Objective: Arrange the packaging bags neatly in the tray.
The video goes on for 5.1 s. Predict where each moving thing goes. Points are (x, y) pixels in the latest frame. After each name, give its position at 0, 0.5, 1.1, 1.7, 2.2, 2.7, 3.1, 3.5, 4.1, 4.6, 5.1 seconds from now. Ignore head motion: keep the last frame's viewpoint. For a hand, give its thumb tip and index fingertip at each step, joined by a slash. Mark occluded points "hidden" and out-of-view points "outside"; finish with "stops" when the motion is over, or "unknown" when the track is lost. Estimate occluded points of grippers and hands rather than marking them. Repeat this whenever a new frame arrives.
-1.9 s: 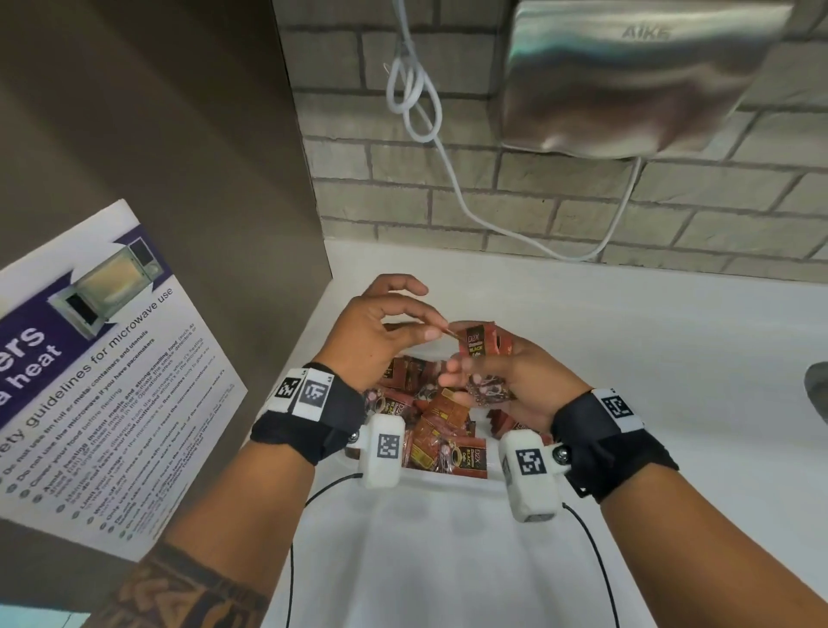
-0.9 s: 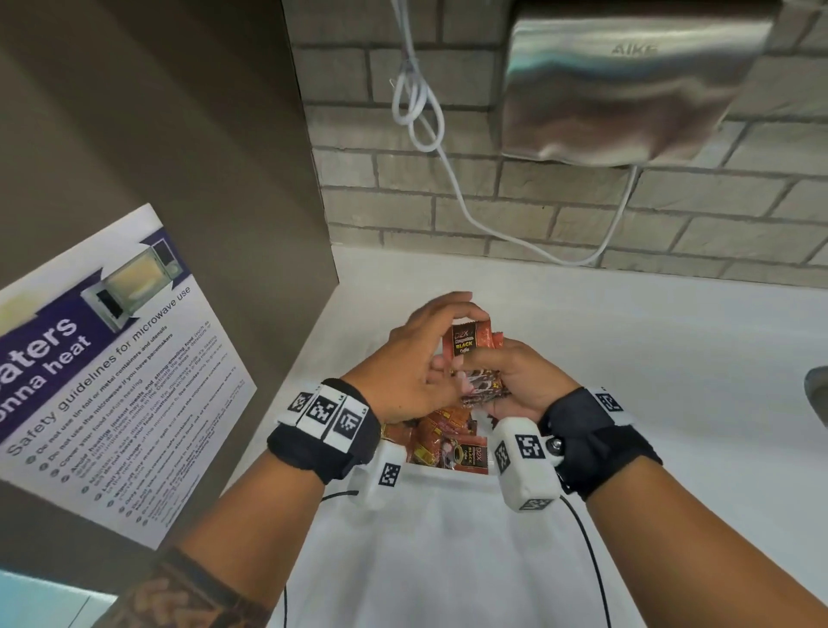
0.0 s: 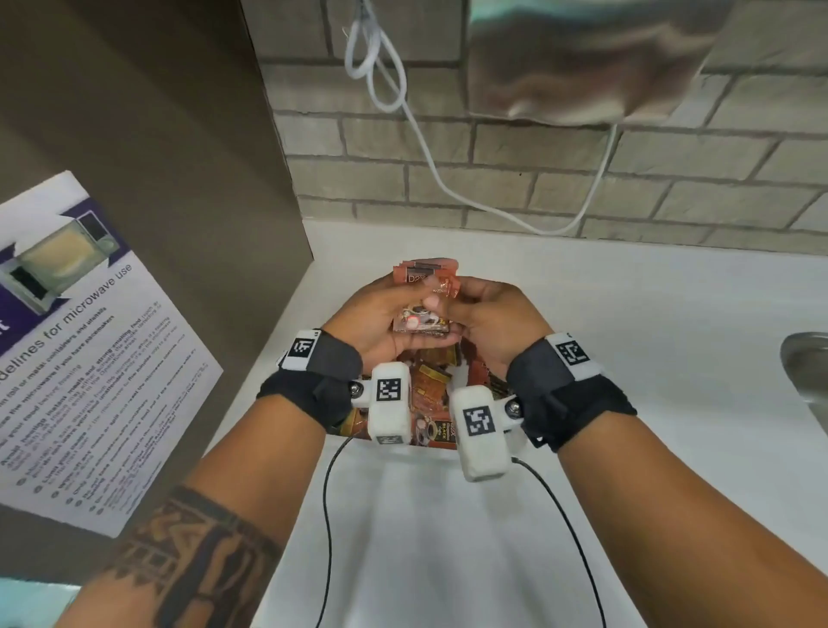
small stack of orange coffee sachets: (424, 297) (364, 297) (363, 306) (368, 315) (360, 314) (371, 314) (382, 311) (365, 292) (400, 283) hidden hidden
orange coffee sachet: hidden hidden hidden hidden hidden (402, 330) (400, 321) (401, 300) (424, 303) (436, 321) (442, 326)
left hand: (439, 284)/(453, 278) (370, 277)/(381, 278) (373, 292)/(385, 289) (381, 316)/(395, 305) (373, 316)/(386, 307) (388, 323)/(393, 305) (401, 332)/(403, 309) (397, 303)/(397, 291) (424, 312)/(423, 301) (424, 357)/(431, 353) (427, 355)/(422, 354)
right hand: (425, 301)/(425, 288) (376, 344)/(411, 348) (377, 350)/(383, 354) (402, 356)/(410, 343) (387, 355)/(398, 349) (405, 349)/(407, 329) (401, 307)/(408, 315) (413, 296)/(424, 294) (438, 291)/(433, 281) (447, 303)/(451, 310) (458, 321)/(452, 311)

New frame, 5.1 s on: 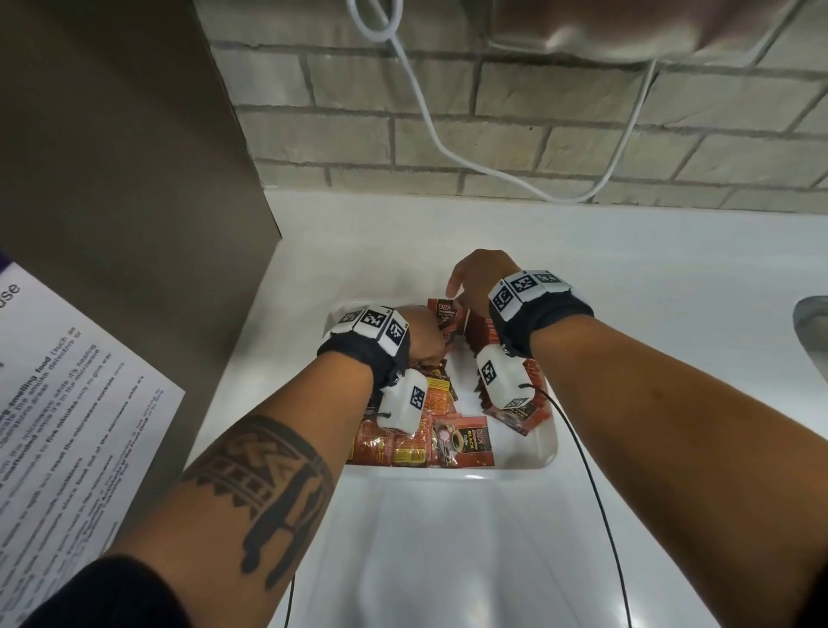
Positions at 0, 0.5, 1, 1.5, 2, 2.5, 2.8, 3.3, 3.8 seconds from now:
small stack of orange coffee sachets: hidden hidden (409, 291) (394, 282) (410, 296) (424, 308) (432, 314) (392, 294) hidden
orange coffee sachet: hidden hidden (435, 290) (443, 272) (447, 315) (447, 317) (456, 320) hidden hidden
left hand: (431, 351)/(423, 349) (434, 360)/(429, 350) (447, 310)/(448, 297) (431, 289)/(424, 293) (444, 353)/(432, 363) (447, 356)/(435, 362) (435, 350)/(434, 349) (427, 305)/(402, 329) (434, 358)/(428, 362)
right hand: (462, 308)/(453, 296) (465, 289)/(458, 284) (445, 287)/(449, 278) (463, 253)/(461, 255) (446, 301)/(464, 297) (463, 314)/(457, 295) (463, 281)/(459, 284) (472, 278)/(466, 279) (467, 301)/(470, 302)

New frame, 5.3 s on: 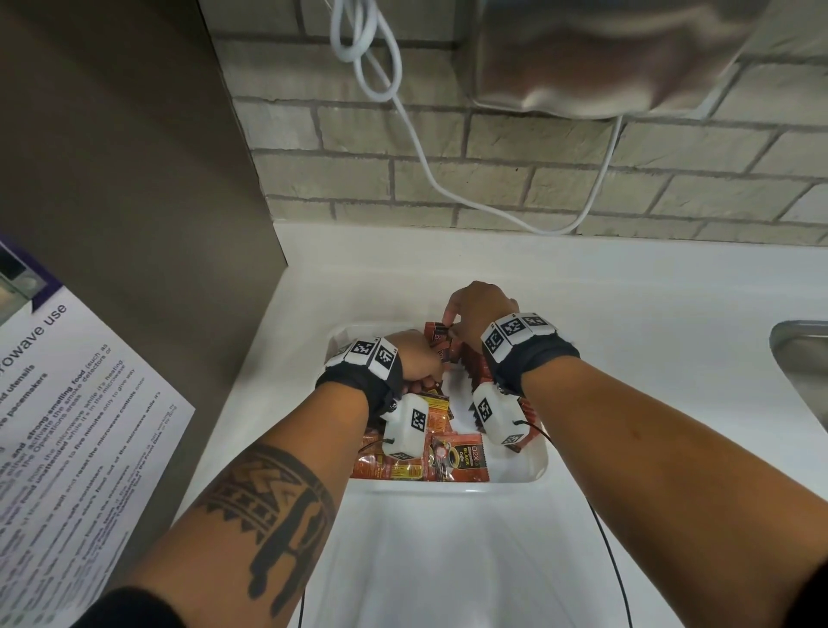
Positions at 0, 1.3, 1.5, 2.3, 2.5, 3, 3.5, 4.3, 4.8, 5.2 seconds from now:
white plastic tray: (435, 408) (435, 408) (435, 408) (435, 408) (430, 411) (430, 418) (435, 440) stops
small stack of orange coffee sachets: hidden hidden hidden (391, 325) (329, 319) (309, 348) (317, 365) (394, 363) (408, 359) (419, 356)
left hand: (430, 375)/(433, 381) (432, 377)/(425, 379) (434, 377)/(427, 380) (405, 330)/(408, 336) (344, 315)/(357, 315) (334, 348)/(345, 348) (344, 365)/(353, 368) (425, 373)/(409, 390) (449, 411)/(433, 420) (454, 410)/(438, 417)
right hand: (460, 327)/(448, 324) (452, 323)/(458, 321) (449, 324)/(446, 322) (520, 327)/(528, 317) (534, 364)/(529, 358) (542, 390)/(531, 372) (553, 421)/(539, 399) (467, 346)/(460, 343) (457, 365)/(440, 367) (462, 365)/(443, 361)

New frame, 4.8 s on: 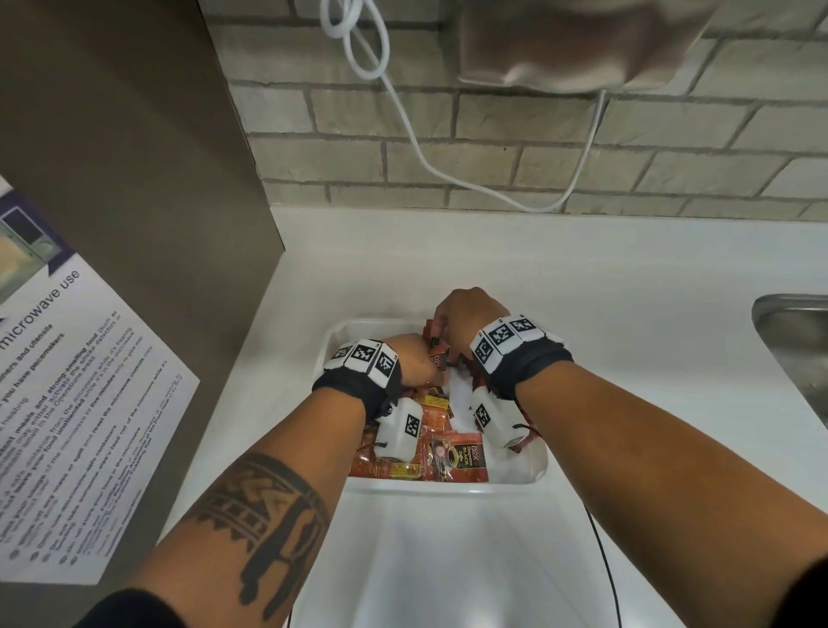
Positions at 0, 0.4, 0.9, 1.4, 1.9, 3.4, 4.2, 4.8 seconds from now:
small stack of orange coffee sachets: (401, 329) (412, 326) (425, 321) (439, 345) (441, 342) (443, 340) (443, 342) (442, 349)
left hand: (442, 380)/(426, 388) (446, 379)/(431, 385) (440, 353)/(450, 342) (424, 376)/(415, 380) (432, 376)/(445, 376) (445, 368)/(441, 369) (445, 373)/(440, 372) (437, 440)/(442, 392)
right hand: (449, 336)/(432, 339) (454, 336)/(436, 332) (442, 318)/(442, 314) (457, 339)/(453, 341) (456, 349)/(448, 342) (462, 346)/(453, 346) (465, 335)/(451, 336) (457, 454)/(467, 467)

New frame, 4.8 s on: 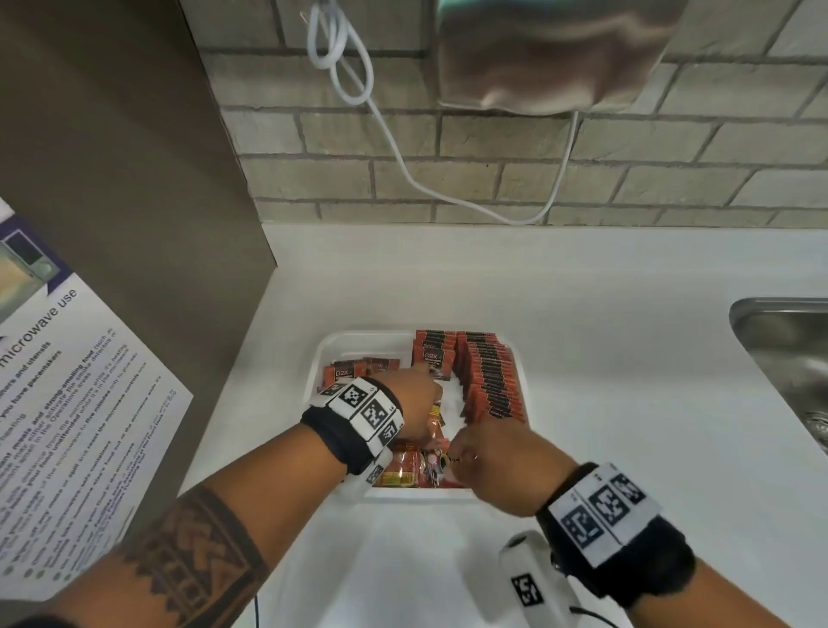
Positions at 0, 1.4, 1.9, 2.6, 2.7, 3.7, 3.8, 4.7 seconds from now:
loose bunch of orange coffee sachets: (435, 460) (411, 433) (429, 412) (430, 379) (432, 372) (416, 342) (417, 340) (410, 328)
left hand: (429, 448)/(433, 401) (392, 442)/(404, 408) (368, 446)/(383, 415) (376, 444)/(380, 415) (368, 431)/(379, 407) (417, 343)/(418, 308) (425, 347)/(422, 312) (412, 318)/(419, 310)
right hand: (447, 460)/(457, 473) (402, 448)/(406, 441) (433, 419)/(429, 410) (444, 380)/(442, 370) (445, 374)/(444, 364) (434, 343)/(453, 341) (443, 339)/(457, 343) (424, 299)/(435, 286)

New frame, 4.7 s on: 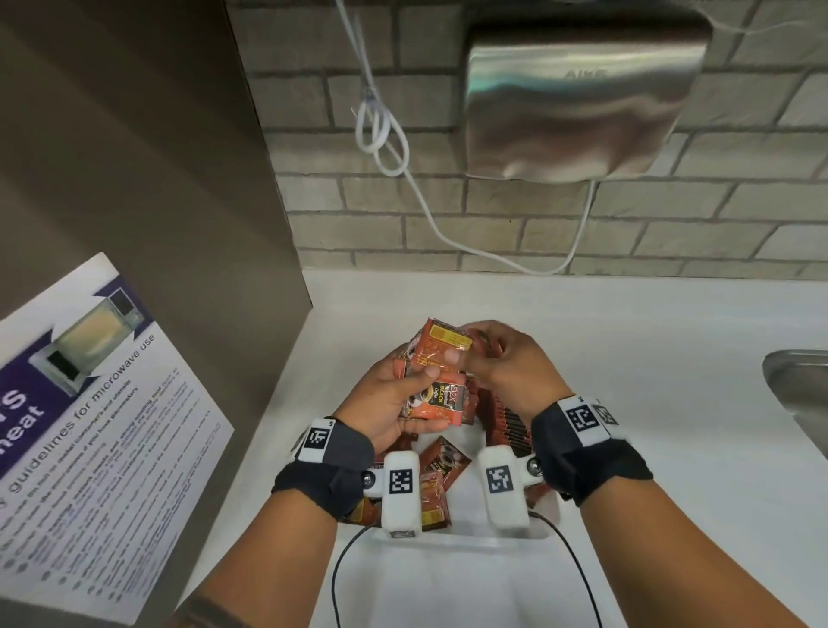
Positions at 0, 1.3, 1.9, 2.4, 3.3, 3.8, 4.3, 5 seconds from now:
loose bunch of orange coffee sachets: (436, 373) (425, 343) (420, 345) (432, 348) (454, 356) (461, 361) (470, 363) (509, 348)
orange coffee sachet: hidden hidden hidden hidden hidden hidden (442, 353) (430, 367)
left hand: (439, 366)/(445, 358) (428, 336)/(432, 333) (420, 340)/(424, 328) (421, 326)/(437, 326) (442, 358)/(434, 340) (455, 361)/(442, 341) (440, 338)/(434, 335) (441, 369)/(434, 342)
right hand: (450, 348)/(461, 336) (441, 376)/(453, 356) (479, 366)/(477, 334) (450, 371)/(461, 341) (477, 350)/(479, 333) (455, 364)/(470, 328) (452, 380)/(457, 344) (491, 356)/(490, 315)

